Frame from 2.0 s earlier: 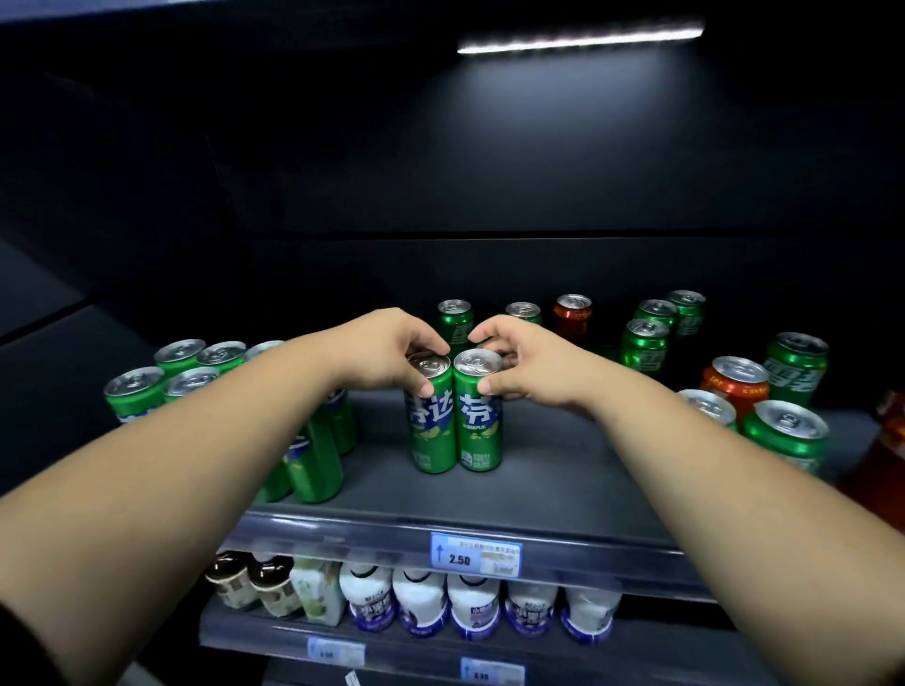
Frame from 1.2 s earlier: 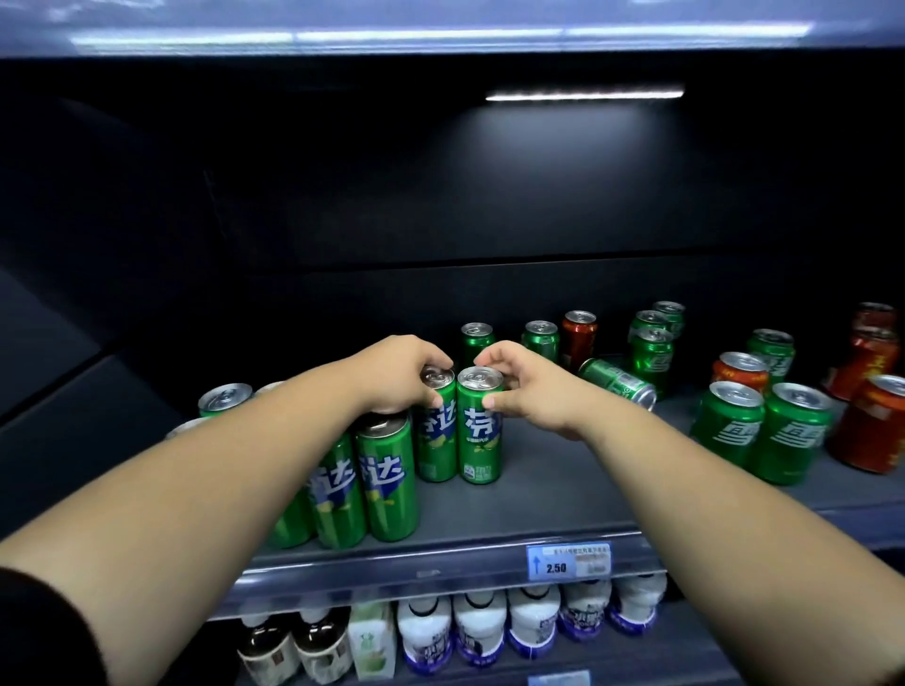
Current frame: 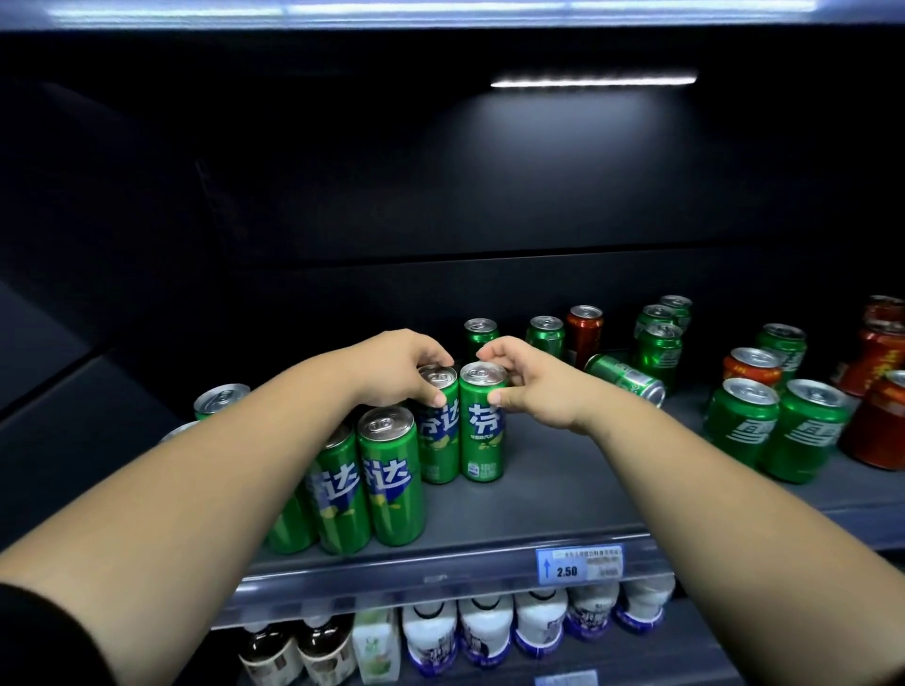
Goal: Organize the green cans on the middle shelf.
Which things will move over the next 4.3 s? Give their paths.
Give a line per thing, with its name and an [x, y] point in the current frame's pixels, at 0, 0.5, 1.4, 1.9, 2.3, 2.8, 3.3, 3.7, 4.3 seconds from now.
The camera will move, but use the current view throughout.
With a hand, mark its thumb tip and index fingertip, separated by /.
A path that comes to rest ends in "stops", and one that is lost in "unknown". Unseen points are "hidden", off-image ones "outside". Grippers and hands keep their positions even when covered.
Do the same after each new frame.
tall green Fanta can: [438, 427] [440, 406] stops
green Sprite can: [740, 420] [740, 420] [740, 420] [740, 420] [755, 425] [750, 436] [708, 459] [653, 468] [661, 467]
green Sprite can: [803, 430] [803, 430] [803, 430] [803, 430] [811, 429] [831, 433] [793, 440] [710, 453] [700, 454]
left hand: [441, 404]/[450, 362] [479, 397]/[482, 348] [663, 443]/[653, 403] [717, 447]/[701, 401] [783, 433]/[760, 390] [769, 439]/[733, 383] [705, 468]/[683, 399] [641, 474]/[638, 405] [673, 476]/[644, 412]
right hand: [493, 401]/[478, 365] [513, 422]/[503, 355] [766, 391]/[749, 361] [750, 414]/[731, 359] [789, 430]/[766, 363] [816, 435]/[788, 387] [789, 440]/[746, 382] [704, 453]/[662, 391] [698, 463]/[658, 394]

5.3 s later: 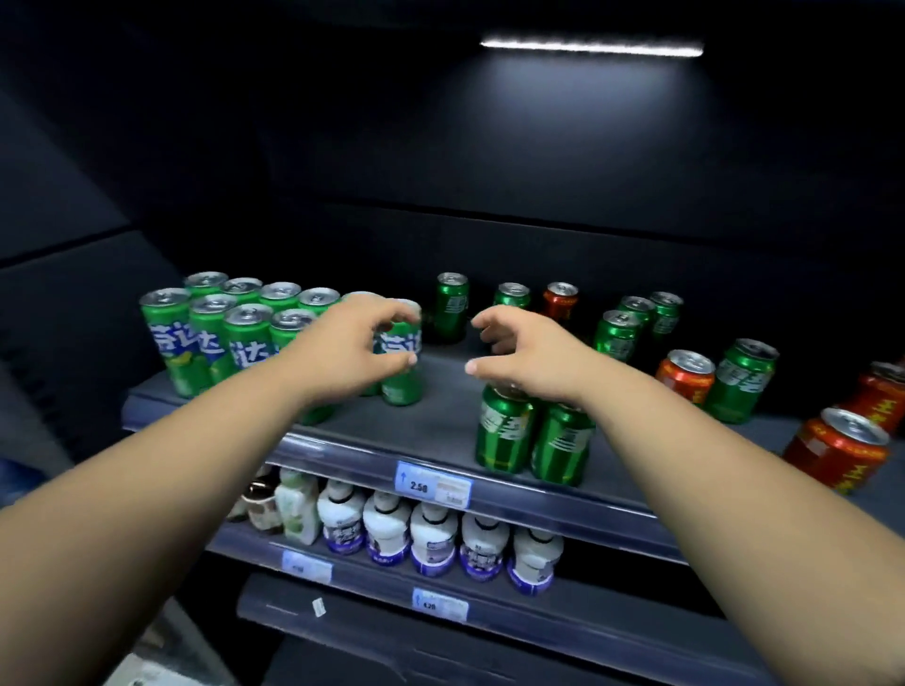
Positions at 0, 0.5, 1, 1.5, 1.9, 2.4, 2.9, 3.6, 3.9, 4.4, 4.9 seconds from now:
tall green Fanta can: [400, 354] [401, 354] [347, 372] stops
left hand: [416, 362]/[417, 322] [310, 369]/[333, 319] [295, 393]/[333, 305] [305, 385]/[335, 301] [308, 383]/[336, 304] [306, 342]/[337, 288] [323, 337]/[346, 284] [323, 334]/[350, 286] [402, 361]/[430, 299] [513, 441]/[538, 373] [505, 453]/[525, 369]
right hand: [465, 371]/[471, 327] [393, 341]/[414, 294] [342, 360]/[355, 314] [338, 357]/[347, 319] [335, 360]/[348, 318] [347, 296]/[370, 279] [347, 313]/[356, 302] [349, 297]/[386, 291] [440, 335]/[464, 306] [569, 442]/[574, 376] [574, 455]/[570, 370]

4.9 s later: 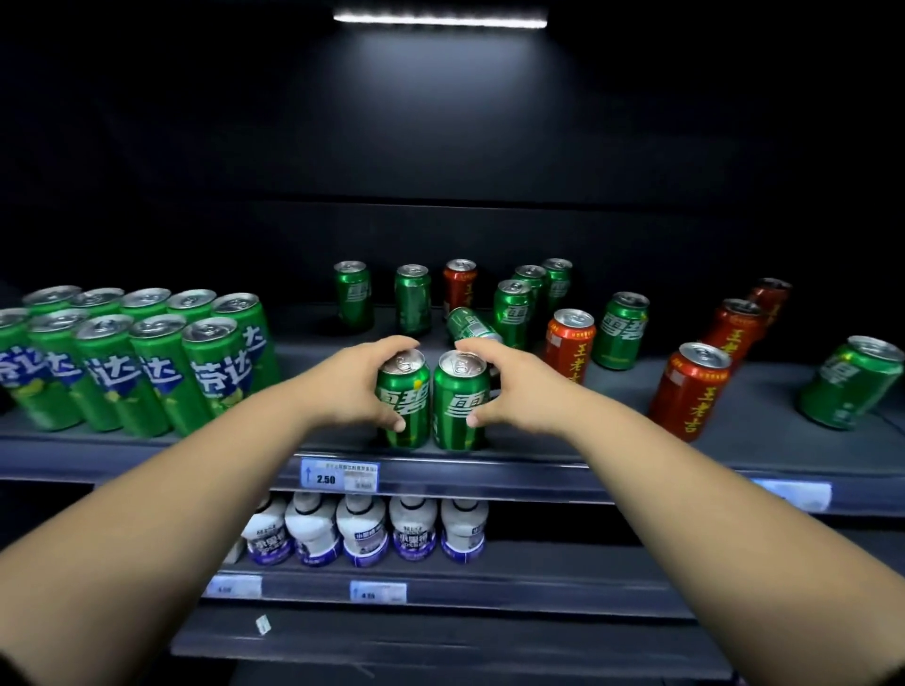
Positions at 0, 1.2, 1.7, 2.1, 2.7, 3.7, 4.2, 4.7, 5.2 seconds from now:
green Sprite can: [353, 294] [353, 294] [353, 294] [351, 293] [367, 320] [369, 321] [411, 343] stops
green Sprite can: [413, 298] [413, 298] [413, 298] [411, 299] [406, 320] [414, 327] [454, 343] stops
left hand: [402, 430]/[416, 346] [387, 417]/[409, 335] [323, 297]/[342, 261] [337, 287]/[356, 258] [357, 312]/[387, 287] [366, 309]/[388, 289] [404, 344]/[426, 321] [422, 329]/[431, 332] [422, 332]/[430, 336]
right hand: [468, 420]/[459, 340] [435, 368]/[445, 354] [403, 307]/[405, 266] [401, 296]/[402, 253] [398, 315]/[395, 275] [410, 311]/[410, 280] [455, 348]/[444, 320] [447, 344]/[432, 327] [439, 333]/[435, 331]

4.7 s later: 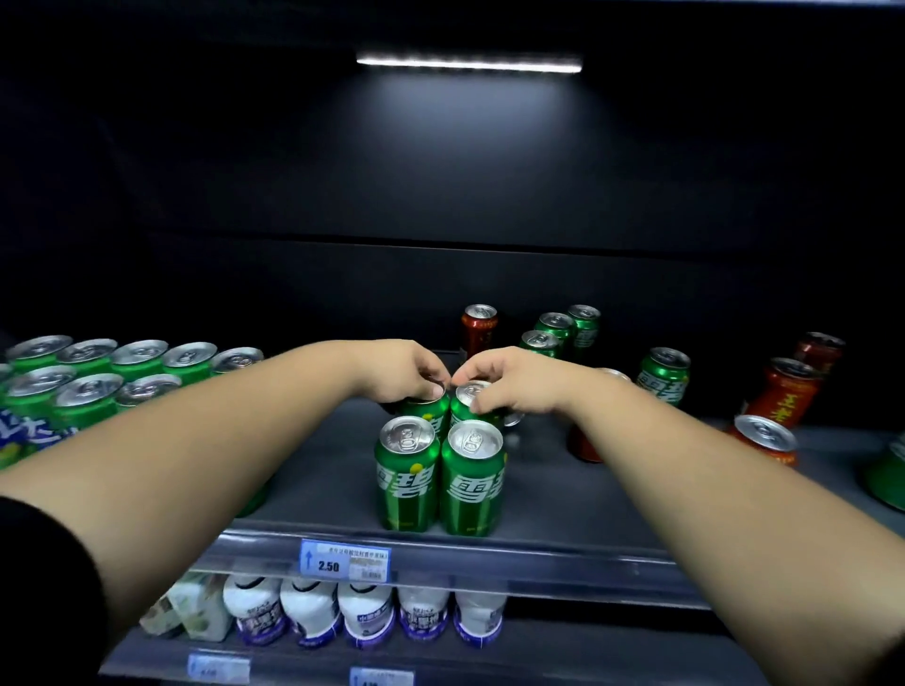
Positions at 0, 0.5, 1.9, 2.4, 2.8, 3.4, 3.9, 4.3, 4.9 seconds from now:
green Sprite can: hidden hidden [483, 391] [413, 371] [412, 362] [572, 389] [575, 492] [556, 492] [551, 491]
green Sprite can: [539, 344] [539, 344] [522, 368] [478, 372] [476, 365] [649, 390] [659, 478] [647, 483] [620, 490]
left hand: [442, 390]/[451, 393] [442, 394]/[450, 399] [471, 407]/[478, 376] [412, 373]/[429, 342] [409, 362]/[434, 330] [606, 383]/[569, 347] [647, 456]/[558, 443] [606, 472]/[571, 442] [595, 479]/[576, 449]
right hand: [470, 410]/[453, 389] [461, 397]/[455, 393] [505, 360]/[542, 337] [470, 380]/[489, 336] [463, 361]/[469, 318] [642, 386]/[637, 330] [647, 475]/[643, 419] [653, 473]/[632, 427] [616, 492]/[597, 430]

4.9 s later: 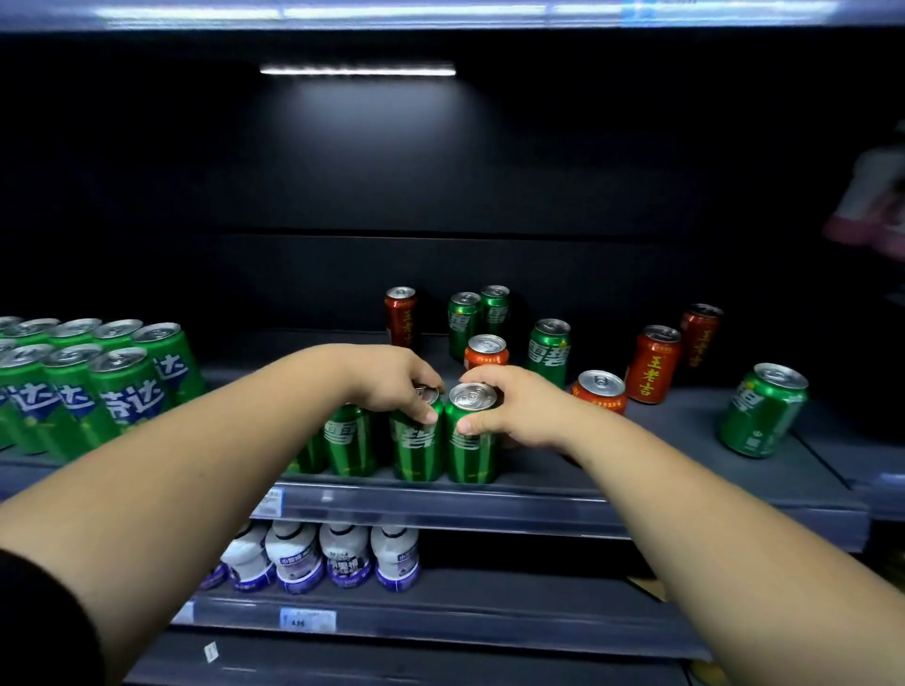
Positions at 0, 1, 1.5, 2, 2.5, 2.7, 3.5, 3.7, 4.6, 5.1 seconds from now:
green Sprite can: [465, 324] [465, 324] [465, 324] [465, 324] [465, 324] [466, 320] [429, 346] [426, 349] [416, 352] [416, 356]
green Sprite can: [495, 310] [495, 310] [495, 310] [495, 310] [495, 310] [494, 306] [478, 298] [478, 298] [488, 307] [488, 317]
red Wanglaoji can: [486, 354] [486, 354] [486, 354] [486, 354] [486, 354] [486, 354] [486, 354] [474, 364] [447, 319] [447, 319]
left hand: [437, 420]/[437, 400] [437, 424]/[445, 397] [429, 418]/[433, 383] [449, 355]/[451, 324] [458, 311]/[464, 297] [460, 314]/[471, 292] [423, 338]/[432, 315] [419, 344]/[435, 318] stops
right hand: [452, 429]/[457, 384] [447, 432]/[463, 393] [467, 423]/[462, 380] [491, 360]/[490, 320] [485, 315]/[488, 295] [484, 314]/[486, 288] [474, 329]/[469, 303] [482, 369]/[467, 336] [480, 308]/[490, 273] [497, 316]/[498, 294]

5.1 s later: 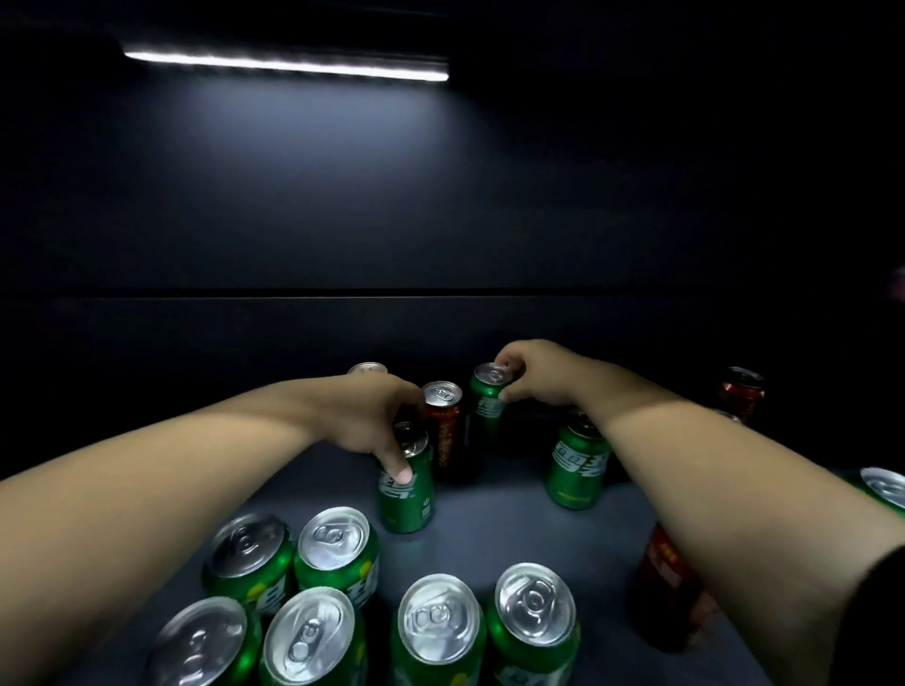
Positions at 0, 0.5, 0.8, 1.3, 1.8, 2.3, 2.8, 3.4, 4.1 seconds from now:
green Sprite can: [404, 481] [407, 498] [436, 502] [479, 523] [441, 547] [432, 551] [447, 552] stops
green Sprite can: [489, 400] [493, 438] [512, 478] [561, 471] [514, 523] [501, 538] [509, 534] stops
green Sprite can: [882, 488] [882, 488] [882, 488] [882, 488] [882, 488] [882, 488] [882, 488] [866, 533] [719, 511]
left hand: [409, 477]/[422, 426] [419, 489]/[428, 427] [452, 477]/[445, 432] [501, 476]/[476, 426] [479, 552]/[439, 505] [453, 519]/[429, 517] [501, 529]/[478, 479] [682, 514]/[664, 460] [584, 470]/[603, 411]
right hand: [504, 400]/[498, 366] [488, 433]/[482, 392] [511, 446]/[492, 408] [557, 429]/[548, 380] [502, 524]/[495, 474] [479, 530]/[475, 505] [504, 514]/[495, 479] [895, 573]/[888, 489] [721, 521]/[723, 452]

